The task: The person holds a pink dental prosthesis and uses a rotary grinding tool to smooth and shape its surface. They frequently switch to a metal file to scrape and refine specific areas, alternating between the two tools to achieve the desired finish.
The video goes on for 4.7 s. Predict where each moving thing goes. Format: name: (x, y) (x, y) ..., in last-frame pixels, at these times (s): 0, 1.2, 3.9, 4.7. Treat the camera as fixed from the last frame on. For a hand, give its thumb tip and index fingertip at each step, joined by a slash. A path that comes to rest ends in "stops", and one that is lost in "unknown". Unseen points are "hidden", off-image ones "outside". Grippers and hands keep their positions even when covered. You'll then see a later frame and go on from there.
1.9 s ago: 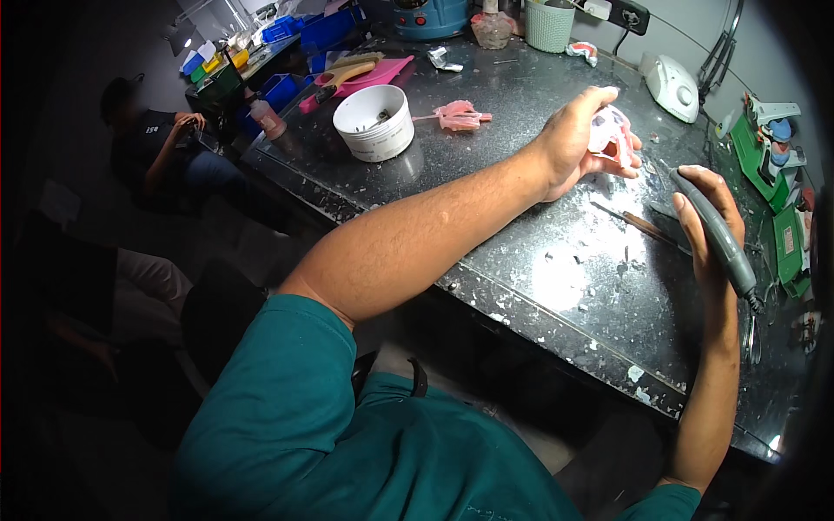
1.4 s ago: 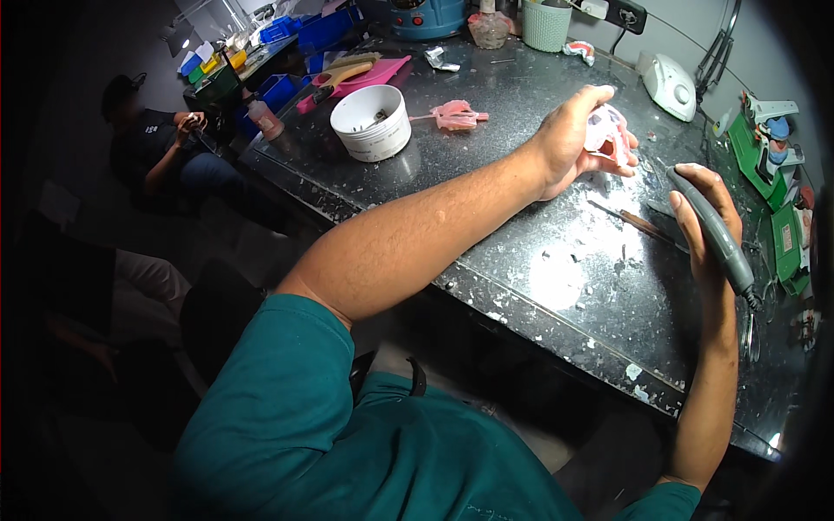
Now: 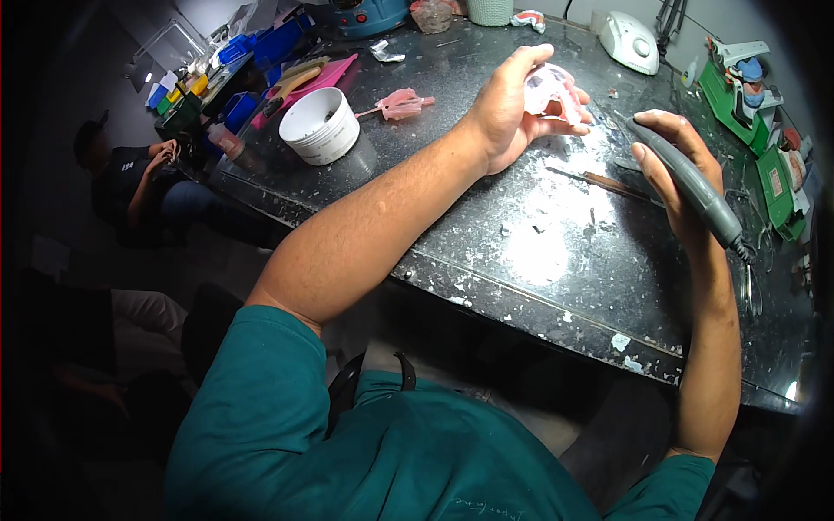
pink dental prosthesis: (551, 91) hidden outside (548, 100)

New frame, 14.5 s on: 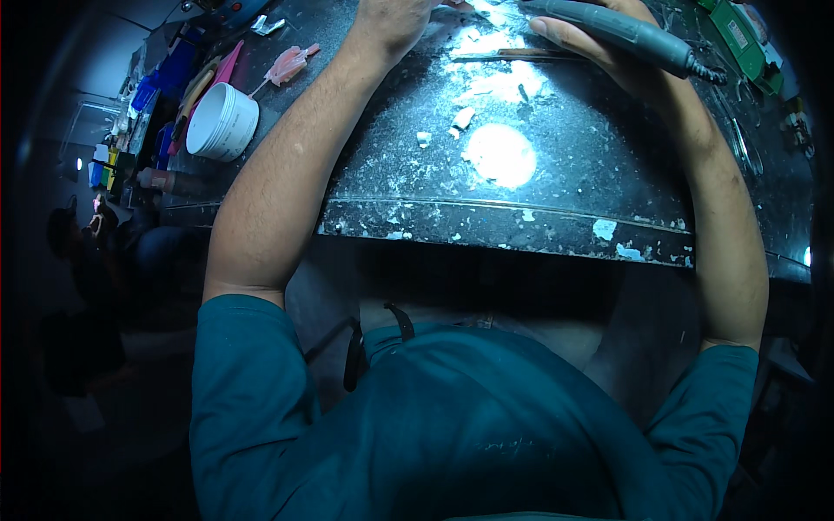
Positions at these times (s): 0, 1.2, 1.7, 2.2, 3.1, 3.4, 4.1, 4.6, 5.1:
pink dental prosthesis: hidden outside outside (473, 4) (470, 11) stops
gray rotary grinding tool: (619, 29) (614, 27) (626, 26) (619, 32) (594, 41) stops
right hand: (543, 30)/(532, 2) (539, 25)/outside outside (529, 15)/outside (519, 30)/outside (510, 30)/outside (517, 30)/(533, 2) (522, 30)/(534, 1) (515, 28)/outside

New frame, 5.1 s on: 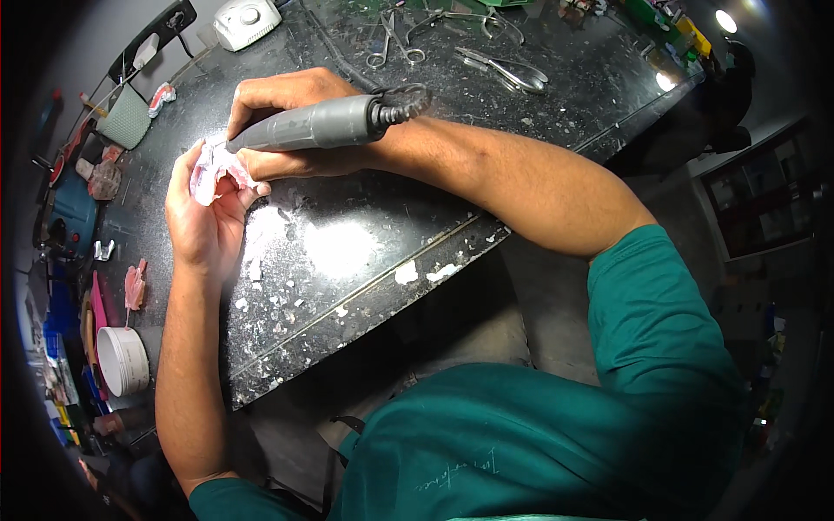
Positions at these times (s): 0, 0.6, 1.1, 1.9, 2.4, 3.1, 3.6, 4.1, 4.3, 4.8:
pink dental prosthesis: (216, 168) (207, 163) (186, 157) (198, 160) (200, 159) (201, 161) (200, 163) (206, 157) (195, 161) (198, 154)
gray rotary grinding tool: (306, 128) (312, 118) (348, 37) (299, 131) (310, 122) (306, 120) (306, 122) (348, 17) (377, 22) (370, 35)
left hand: (192, 149)/(226, 137) (172, 145)/(211, 128) (148, 136)/(200, 111) (172, 147)/(207, 122) (169, 149)/(204, 121) (191, 150)/(195, 115) (203, 160)/(182, 125) (180, 132)/(223, 112) (175, 132)/(208, 114) (165, 136)/(198, 117)
right hand: (241, 174)/(241, 131) (242, 166)/(235, 122) (263, 60)/(257, 40) (222, 167)/(228, 120) (227, 164)/(229, 115) (226, 163)/(229, 117) (228, 163)/(230, 117) (322, 21)/(331, 35) (354, 42)/(378, 36) (361, 56)/(391, 39)

